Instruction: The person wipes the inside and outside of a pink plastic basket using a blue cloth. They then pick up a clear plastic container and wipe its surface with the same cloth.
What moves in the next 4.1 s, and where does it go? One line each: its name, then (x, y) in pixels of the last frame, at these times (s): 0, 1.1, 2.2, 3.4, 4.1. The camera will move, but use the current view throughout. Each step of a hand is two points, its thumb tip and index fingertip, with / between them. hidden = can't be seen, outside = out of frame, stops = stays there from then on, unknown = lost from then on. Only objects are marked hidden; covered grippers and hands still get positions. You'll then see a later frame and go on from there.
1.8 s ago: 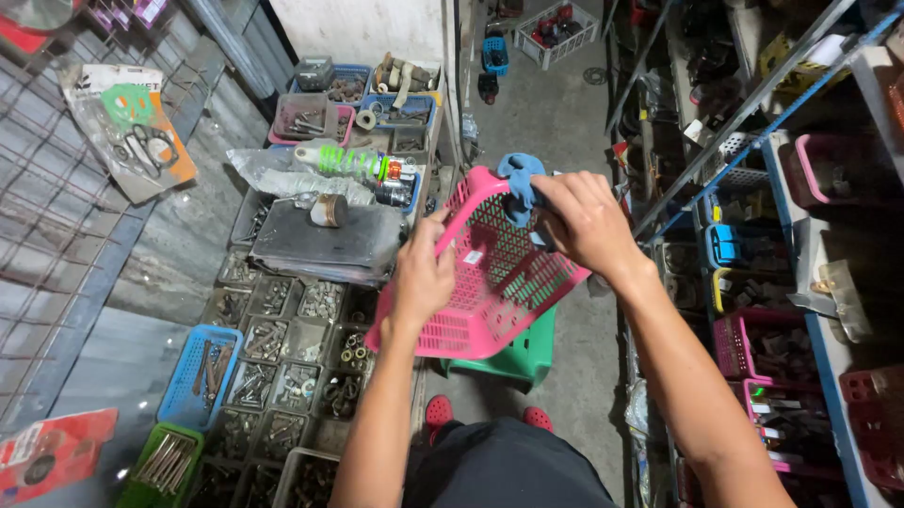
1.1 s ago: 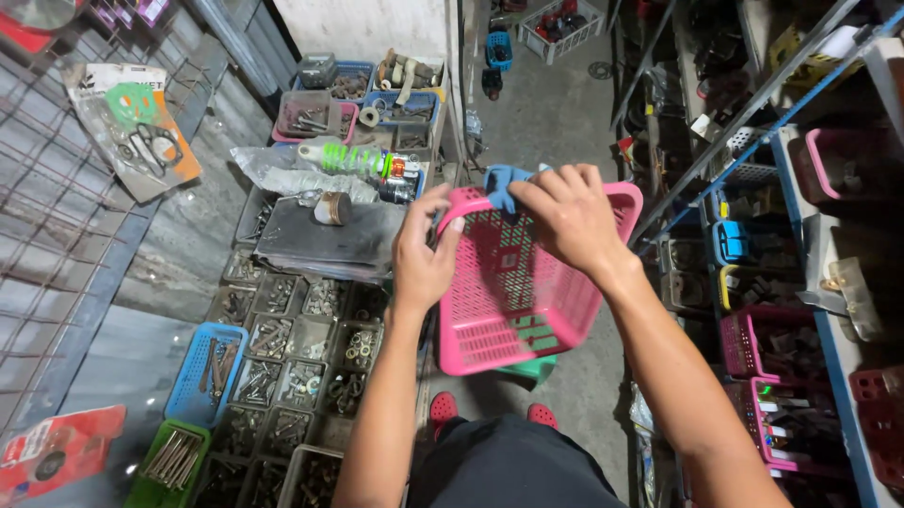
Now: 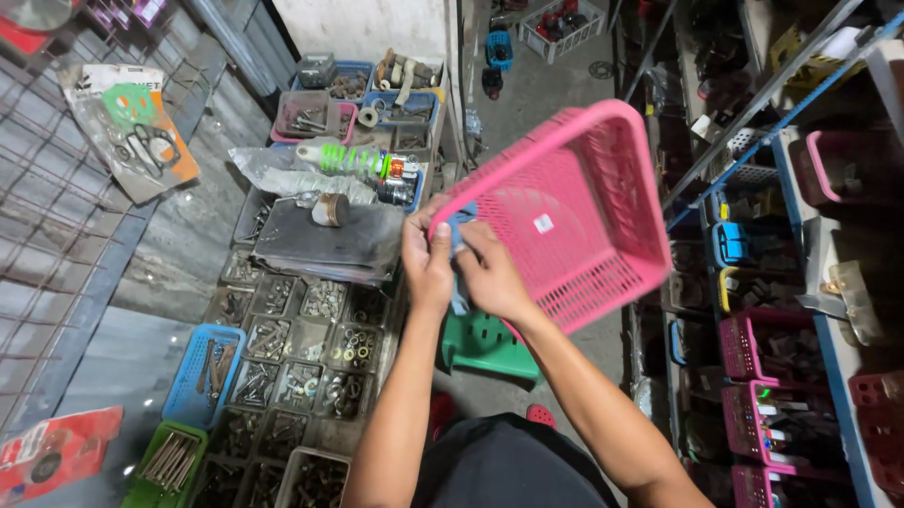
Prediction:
pink plastic basket: (554, 223) (539, 236) (498, 274) (520, 303) (543, 305)
blue cloth: (460, 247) (510, 256) (507, 203) (473, 217) (465, 219)
left hand: (444, 222)/(440, 227) (488, 264)/(476, 274) (431, 271)/(428, 271) (463, 254)/(455, 259) (467, 267)/(455, 272)
right hand: (459, 253)/(443, 234) (501, 222)/(497, 252) (523, 243)/(506, 203) (504, 235)/(478, 210) (492, 254)/(470, 218)

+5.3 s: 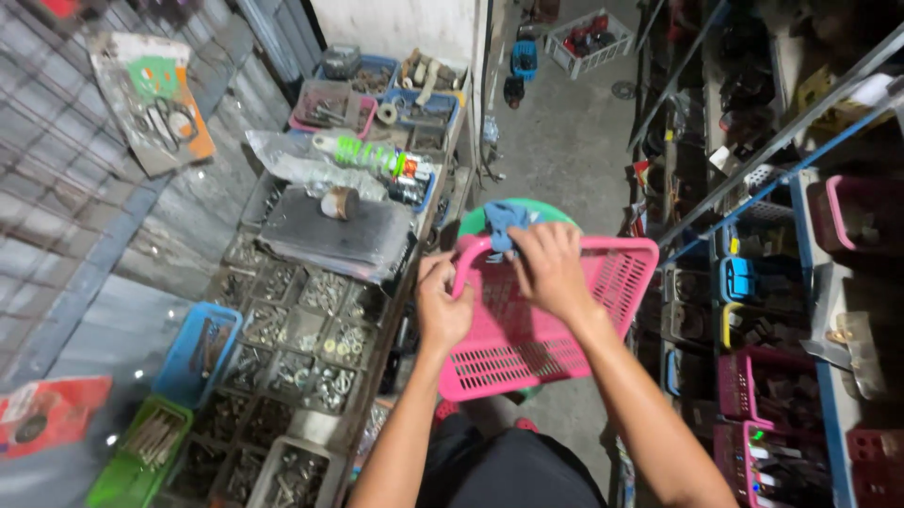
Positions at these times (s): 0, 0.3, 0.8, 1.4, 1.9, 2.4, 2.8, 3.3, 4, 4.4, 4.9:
pink plastic basket: (537, 313) (532, 307) (530, 302) (525, 291) (501, 302) (489, 307) (511, 313) (500, 283) (473, 270) (484, 259) (503, 289)
blue cloth: (508, 226) (499, 223) (468, 222) (483, 210) (473, 226) (536, 187) (514, 191) (544, 190) (561, 197) (559, 207) (503, 208)
left hand: (466, 285)/(456, 292) (450, 279)/(440, 284) (439, 281)/(430, 283) (427, 279)/(420, 276) (451, 257)/(439, 227) (423, 263)/(421, 256) (477, 261)/(468, 237) (448, 250)/(449, 242) (403, 247)/(407, 255) (415, 247)/(372, 223) (440, 208)/(443, 195)
right hand: (512, 256)/(507, 230) (512, 242)/(500, 224) (480, 242)/(470, 227) (494, 231)/(482, 216) (472, 241)/(466, 233) (554, 204)/(535, 190) (532, 211)/(513, 193) (545, 215)/(544, 190) (567, 202)/(580, 185) (557, 215)/(568, 202) (514, 236)/(508, 210)

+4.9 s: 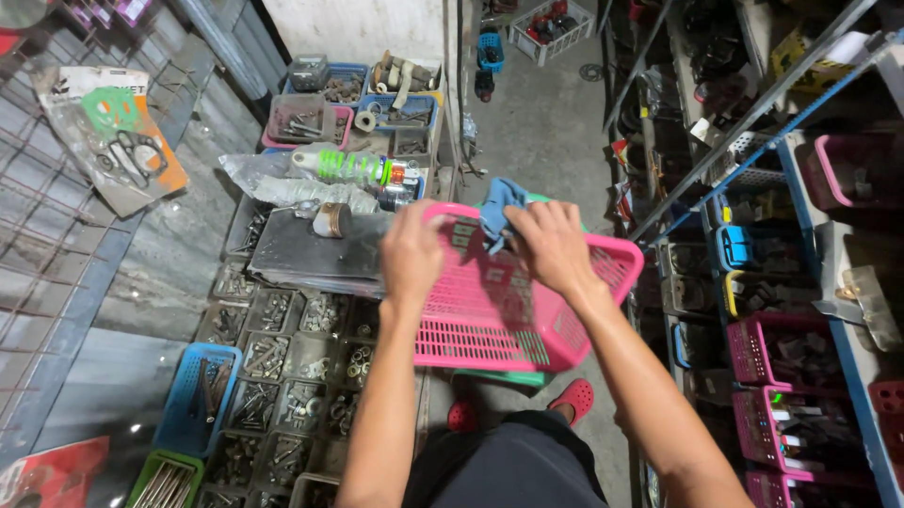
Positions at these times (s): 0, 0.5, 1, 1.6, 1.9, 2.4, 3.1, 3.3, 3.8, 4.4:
pink plastic basket: (511, 294) (497, 290) (503, 303) (531, 268) (544, 255) (550, 253) (546, 268) (542, 277) (552, 272) (565, 285)
blue cloth: (500, 210) (588, 199) (601, 186) (560, 186) (499, 217) (468, 242) (447, 299) (451, 301) (447, 269) (464, 284)
left hand: (436, 219)/(438, 205) (392, 230)/(390, 220) (402, 275)/(401, 245) (417, 291)/(410, 255) (422, 288)/(414, 252) (429, 286)/(419, 247) (437, 294)/(435, 245) (442, 295)/(441, 241) (438, 291)/(431, 242) (456, 303)/(458, 248)
right hand: (515, 238)/(506, 212) (598, 210)/(594, 190) (591, 222)/(586, 194) (545, 196)/(573, 171) (487, 243)/(498, 206) (462, 268)/(465, 240) (448, 284)/(424, 265) (454, 290)/(431, 265) (454, 308)/(431, 269) (459, 256)/(464, 257)

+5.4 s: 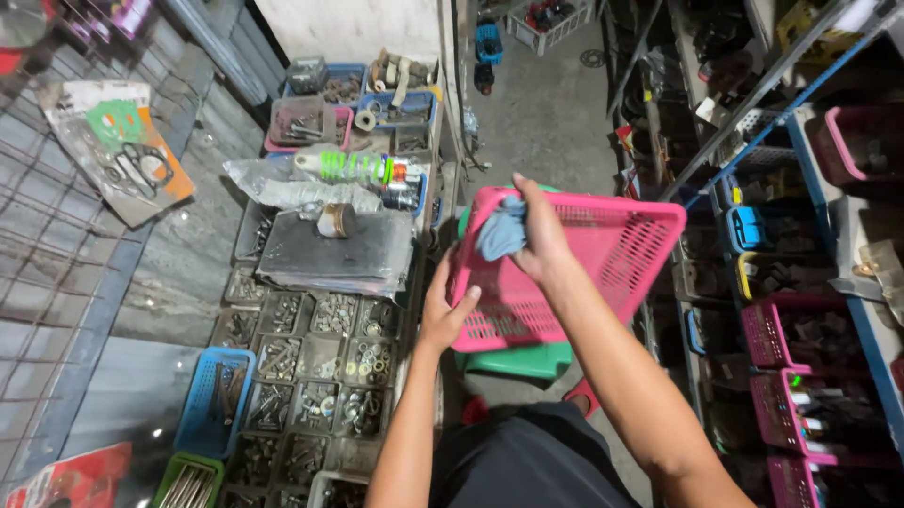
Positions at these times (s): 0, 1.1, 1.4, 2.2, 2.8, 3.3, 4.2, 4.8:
pink plastic basket: (562, 268) (558, 220) (563, 226) (555, 215) (547, 202) (516, 214) (511, 221) (507, 217)
blue cloth: (501, 229) (465, 262) (464, 286) (476, 272) (467, 265) (558, 219) (588, 177) (570, 222)
left hand: (483, 289)/(461, 246) (448, 261)/(442, 238) (451, 265)/(437, 236) (465, 275)/(437, 237) (468, 276)/(435, 237) (444, 291)/(403, 245) (444, 295)/(404, 246) (441, 299)/(398, 243)
right hand: (515, 172)/(509, 203) (465, 297)/(457, 272) (468, 316)/(477, 310) (474, 299)/(483, 284) (462, 295)/(468, 292) (562, 239)/(575, 241) (570, 201)/(576, 175) (555, 243)/(568, 242)

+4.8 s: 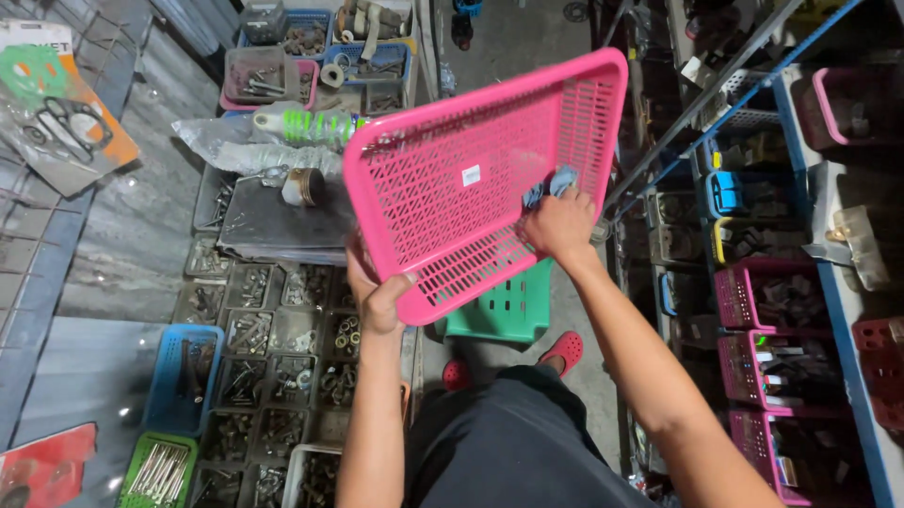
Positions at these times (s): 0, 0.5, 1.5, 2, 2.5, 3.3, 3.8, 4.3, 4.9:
pink plastic basket: (487, 183) (487, 169) (503, 186) (525, 202) (507, 181) (542, 200) (534, 201) (478, 210) (474, 197)
blue cloth: (551, 189) (540, 179) (570, 202) (567, 138) (465, 255) (498, 242) (520, 234) (551, 202) (479, 172)
left hand: (418, 272)/(370, 213) (414, 271)/(370, 218) (423, 261)/(396, 218) (433, 280)/(410, 229) (437, 253)/(404, 212) (521, 263)/(487, 196) (468, 209)/(456, 203) (454, 192)/(436, 188) (466, 220)/(474, 231)
right hand: (536, 211)/(549, 210) (518, 198)/(540, 197) (566, 214)/(571, 224) (559, 139)/(592, 117) (472, 281)/(472, 277) (526, 214)/(523, 206) (550, 200)/(557, 191) (532, 234)/(534, 212) (480, 211)/(476, 181)

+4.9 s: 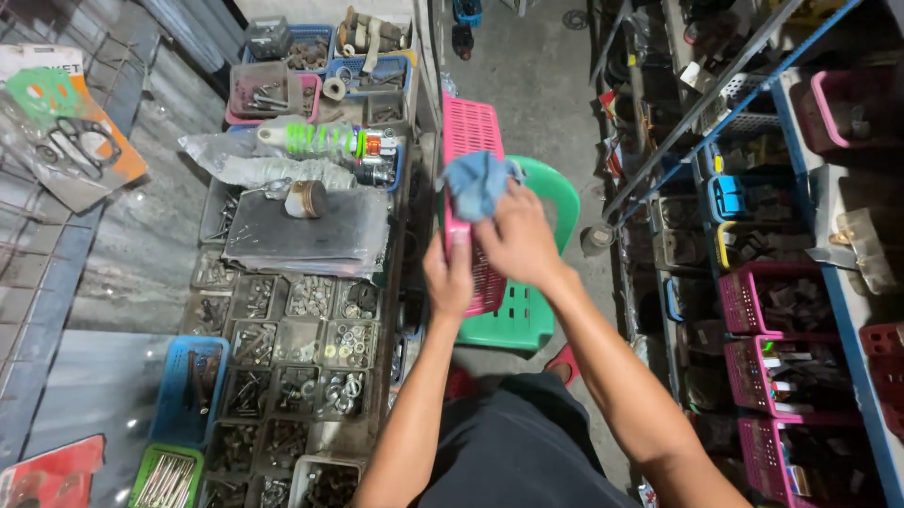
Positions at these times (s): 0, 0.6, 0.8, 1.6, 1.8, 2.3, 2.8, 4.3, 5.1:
pink plastic basket: (473, 209) (494, 216) (494, 208) (483, 175) (480, 190) (482, 212) (473, 244) (495, 228) (483, 249)
blue cloth: (477, 183) (473, 217) (473, 228) (493, 202) (470, 232) (483, 211) (486, 214) (490, 209) (471, 228)
left hand: (465, 231)/(473, 242) (477, 257)/(472, 239) (462, 265)/(461, 238) (480, 310)/(474, 241) (470, 280)/(441, 208) (481, 277)/(469, 223) (485, 269)/(456, 203) (502, 278)/(493, 229) (488, 280)/(469, 225)
right hand: (479, 222)/(475, 192) (489, 249)/(462, 215) (466, 263)/(461, 233) (494, 237)/(480, 197) (470, 268)/(451, 238) (480, 242)/(468, 193) (485, 249)/(466, 201) (499, 229)/(482, 212) (481, 255)/(464, 224)

